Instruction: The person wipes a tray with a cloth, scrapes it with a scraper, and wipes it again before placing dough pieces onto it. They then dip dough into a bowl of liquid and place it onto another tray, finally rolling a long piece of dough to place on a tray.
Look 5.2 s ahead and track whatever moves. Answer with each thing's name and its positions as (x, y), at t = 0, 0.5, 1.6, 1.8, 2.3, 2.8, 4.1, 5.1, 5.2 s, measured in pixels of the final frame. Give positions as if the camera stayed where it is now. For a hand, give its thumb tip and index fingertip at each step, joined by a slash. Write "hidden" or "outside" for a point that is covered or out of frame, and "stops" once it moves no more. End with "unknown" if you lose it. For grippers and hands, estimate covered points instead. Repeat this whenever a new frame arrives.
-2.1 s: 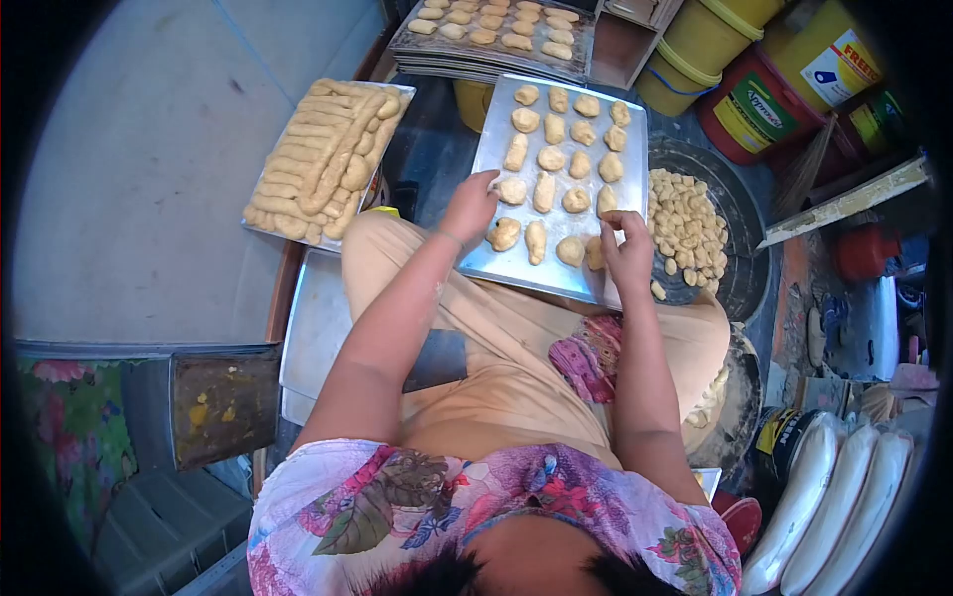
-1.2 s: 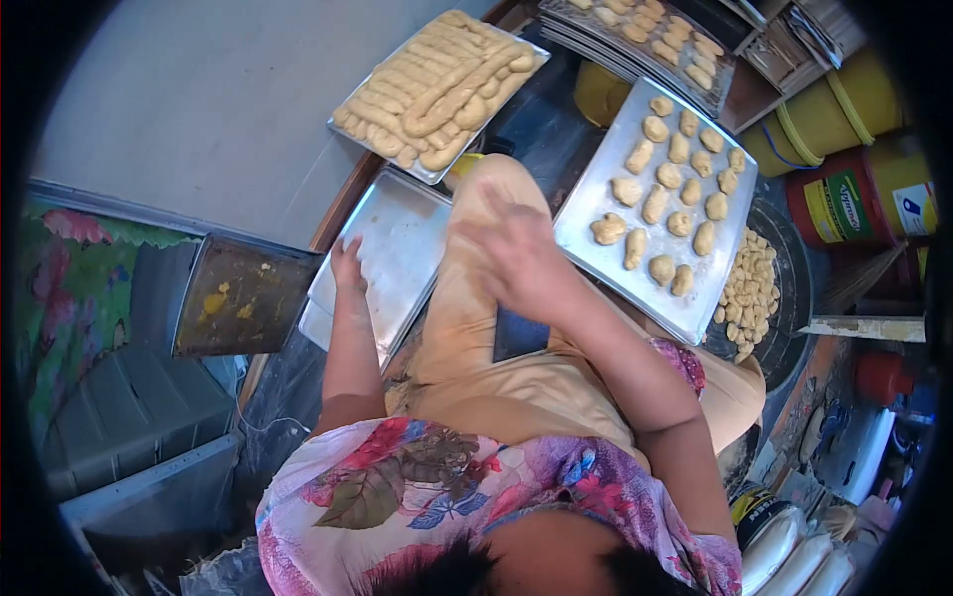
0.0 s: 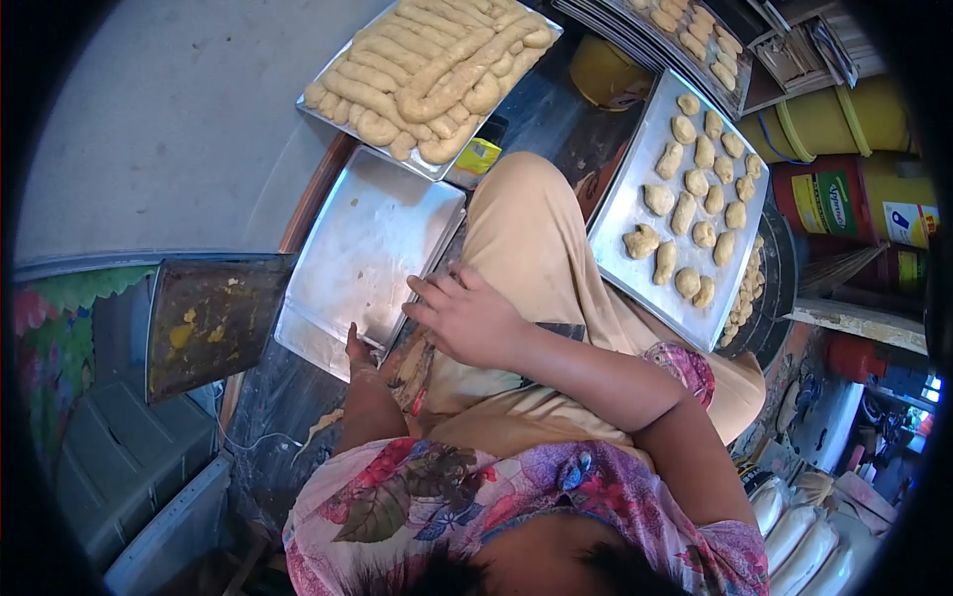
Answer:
empty metal baking tray: (372, 249) (376, 246) (295, 346) (252, 399) (753, 17) (918, 328) (792, 303) (758, 362) (761, 361)
pink patterned cloth: (683, 371) (683, 371) (683, 371) (683, 371) (683, 371) (683, 371) (746, 411) (719, 371) (692, 384)
left hand: (353, 321)/(369, 319) (348, 315)/(364, 326) (211, 401)/(217, 384) (176, 540)/(157, 502) unknown
right hand: (436, 335)/(414, 305) (438, 333)/(416, 303) (457, 351)/(432, 306) (484, 345)/(460, 286) (868, 242)/(800, 147) unknown

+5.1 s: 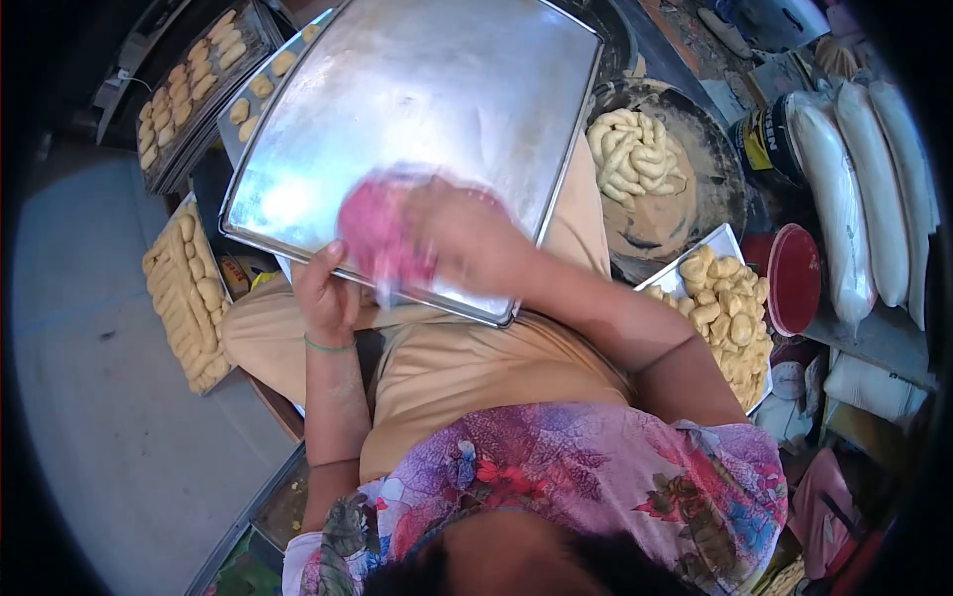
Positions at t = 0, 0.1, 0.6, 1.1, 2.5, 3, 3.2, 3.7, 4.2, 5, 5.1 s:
empty metal baking tray: (424, 142) (424, 136) (421, 141) (412, 115) (417, 120) (242, 104) (279, 118) (286, 142) (292, 142) (292, 156) (292, 156)
pink patterned cloth: (390, 226) (386, 274) (355, 240) (211, 186) (646, 29) (479, 39) (476, 13) (414, 54) (407, 43) (576, 177) (566, 178)
dark square scraper: (369, 355) (369, 355) (369, 355) (369, 355) (369, 355) (369, 355) (369, 355) (369, 355) (369, 355) (369, 355) (359, 377)
left hand: (337, 244)/(326, 216) (333, 247)/(325, 218) (321, 260)/(321, 220) (302, 272)/(279, 223) (262, 226)/(282, 194) (186, 290)/(194, 232) (196, 275)/(225, 248) (291, 287)/(303, 297) (301, 282)/(303, 309) (292, 359)/(285, 351) (320, 380)/(307, 363)
right hand: (439, 243)/(418, 211) (433, 254)/(401, 223) (394, 246)/(369, 201) (261, 165)/(225, 138) (656, 51)/(640, 35) (436, 23)/(418, 27) (425, 16)/(413, 21) (375, 62)/(377, 39) (385, 47)/(385, 23) (570, 211)/(557, 182) (564, 213)/(544, 178)

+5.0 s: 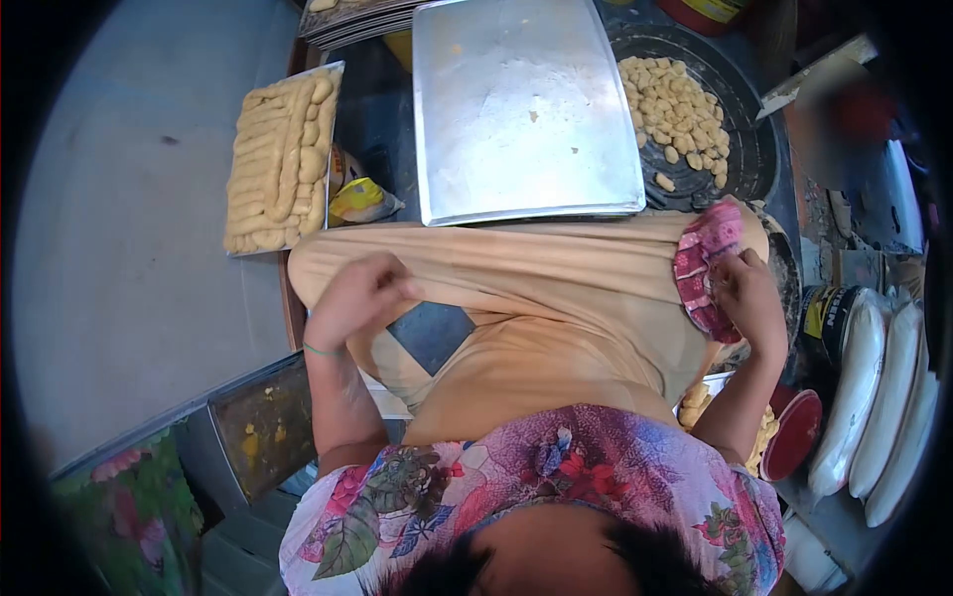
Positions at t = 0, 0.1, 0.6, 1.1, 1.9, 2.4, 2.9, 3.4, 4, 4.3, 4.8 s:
pink patterned cloth: (709, 271) (705, 268) (713, 249) (713, 249) (713, 249) (713, 249) (713, 249) (713, 249) (694, 141) (547, 154) (601, 201)
dark square scraper: (432, 335) (439, 332) (452, 226) (542, 178) (499, 15) (485, 139) (415, 82) (248, 263) (385, 335) stops
left hand: (407, 282)/(399, 269) (421, 317)/(414, 293) (419, 255)/(399, 238) (520, 173)/(515, 147) (429, 126)/(410, 101) (418, 117)/(419, 107) (404, 87)/(415, 92) (250, 264)/(231, 242) (355, 278)/(338, 249) (405, 160)/(416, 173) (428, 171)/(416, 145)
right hand: (715, 299)/(716, 272) (716, 299)/(716, 266) (512, 328)/(492, 236) (576, 207)/(549, 169) (520, 18)/(505, 3) (496, 129)/(482, 108) (436, 79)/(424, 60) (623, 233)/(632, 172) (689, 163)/(702, 148) (522, 176)/(539, 152) (583, 219)/(594, 182)

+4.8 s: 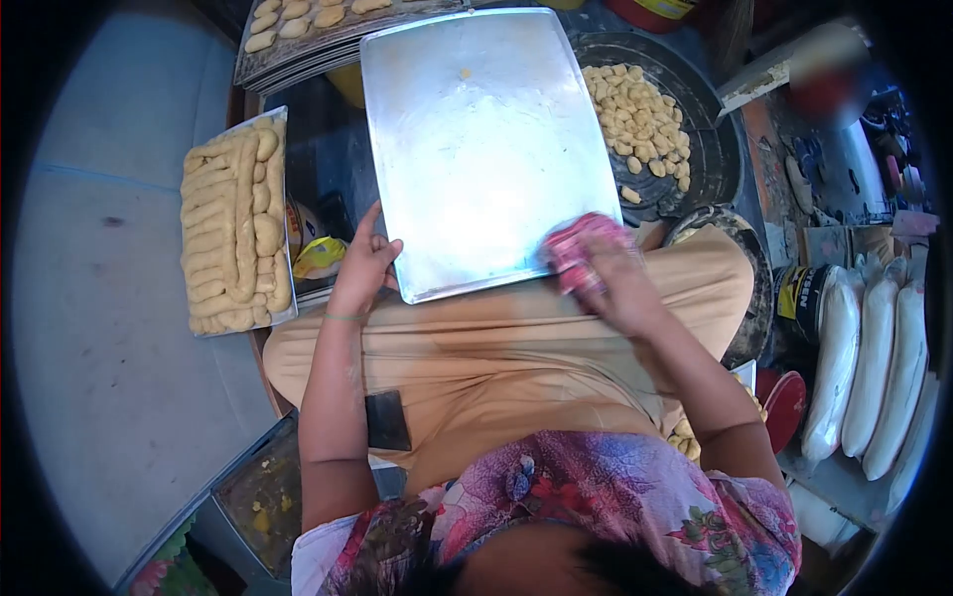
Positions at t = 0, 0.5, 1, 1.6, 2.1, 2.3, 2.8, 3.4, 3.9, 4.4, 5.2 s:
empty metal baking tray: (484, 152) (479, 150) (475, 146) (507, 90) stops
pink patterned cloth: (587, 250) (456, 44) outside (456, 271) (718, 327) (713, 334) (721, 233) hidden hidden hidden hidden
handful of dough pieces: hidden hidden hidden hidden hidden hidden (583, 159) (583, 159) (583, 159) (583, 159) (602, 153)
left hand: (403, 242)/(382, 209) (401, 245)/(379, 206) (399, 246)/(379, 205) (385, 263)/(377, 215) (476, 168)/(455, 122) (600, 125)/(595, 88) (618, 83)/(605, 65) (605, 87)/(600, 70) stops
right hand: (576, 282)/(582, 237) (429, 57)/(438, 42) (470, 21)/(493, 3) (475, 292)/(455, 252) (725, 364)/(740, 329) (732, 350)/(739, 310) (657, 119)/(669, 121) (592, 82)/(609, 69) (603, 87)/(614, 79) (586, 92)/(596, 79) (583, 155)/(589, 136)

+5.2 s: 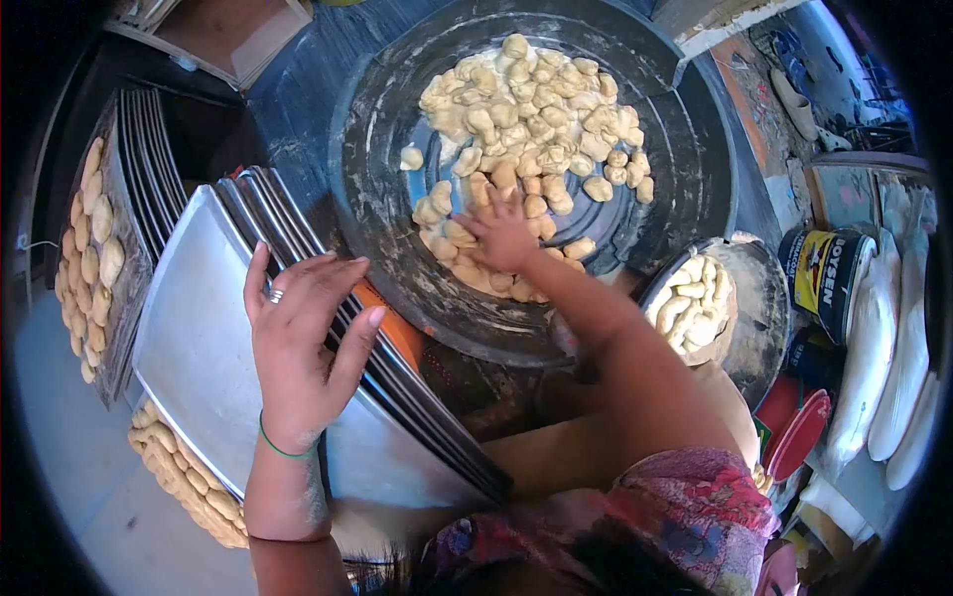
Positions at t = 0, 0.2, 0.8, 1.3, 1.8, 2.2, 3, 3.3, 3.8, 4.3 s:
handful of dough pieces: (494, 246) (502, 250) (502, 250) (502, 250) (484, 239) (459, 229) (495, 247) (488, 249) (492, 230) outside
left hand: (375, 310)/(360, 269) (373, 310)/(359, 272) (378, 309)/(362, 270) (482, 208)/(454, 154) (430, 166)/(408, 183) (448, 166)/(446, 191) (486, 168)/(463, 191) (489, 194)/(458, 210) (516, 191)/(482, 190) (198, 233)/(225, 177)
right hand: (474, 239)/(474, 200) (547, 186)/(568, 152) (584, 162)/(622, 163) (553, 262)/(584, 233) (543, 228)/(545, 252) (489, 189)/(461, 204) (526, 193)/(528, 204) (507, 217)/(501, 243) (513, 197)/(476, 204) (301, 135)/(270, 163)

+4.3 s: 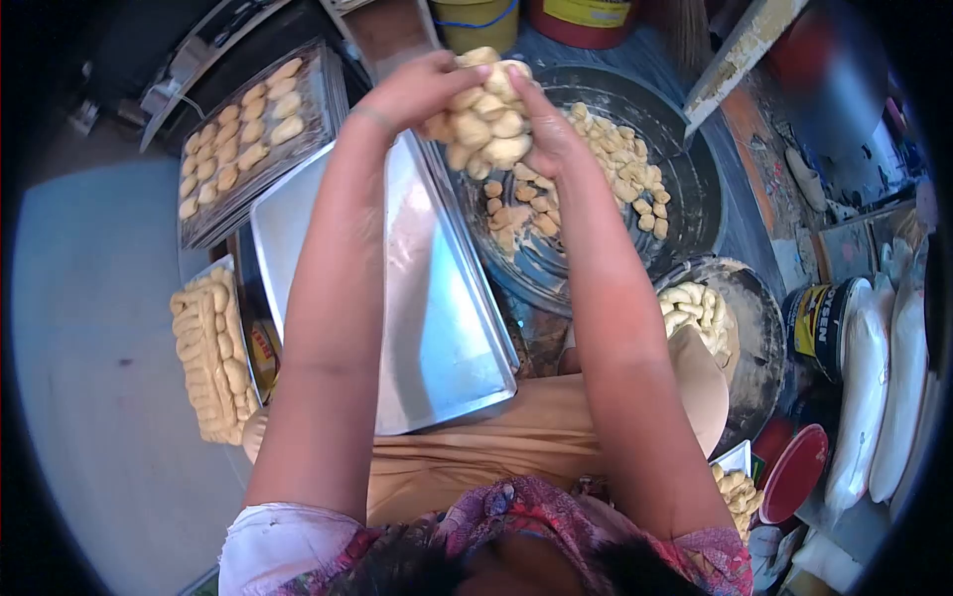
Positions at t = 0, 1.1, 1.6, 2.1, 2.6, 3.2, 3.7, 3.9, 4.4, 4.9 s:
handful of dough pieces: (482, 115) (272, 317) stops
round dough piece: hidden (306, 195) (290, 199) (289, 203) (293, 200) stops
oblong dough piece: hidden hidden hidden hidden (362, 151) (338, 157) stops
oval dough piece: hidden hidden (331, 282) (331, 282) (331, 282) (310, 258) (297, 247) (297, 252) (301, 249) hidden
left hand: (486, 75)/(460, 85) (280, 240)/(268, 228) (269, 221)/(257, 212) (286, 216)/(278, 201) (325, 185)/(318, 169) (306, 266)/(299, 259) (293, 260)/(280, 253) (281, 244)/(271, 242) (294, 264)/(292, 233) (289, 230)/(288, 212)
right hand: (511, 71)/(475, 90) (337, 217)/(362, 199) (296, 205)/(299, 173) (317, 185)/(338, 170) (361, 140)/(371, 131) (319, 217)/(324, 191) (343, 255)/(335, 243) (325, 209)/(320, 197) (307, 236)/(302, 213) (361, 239)/(365, 202)

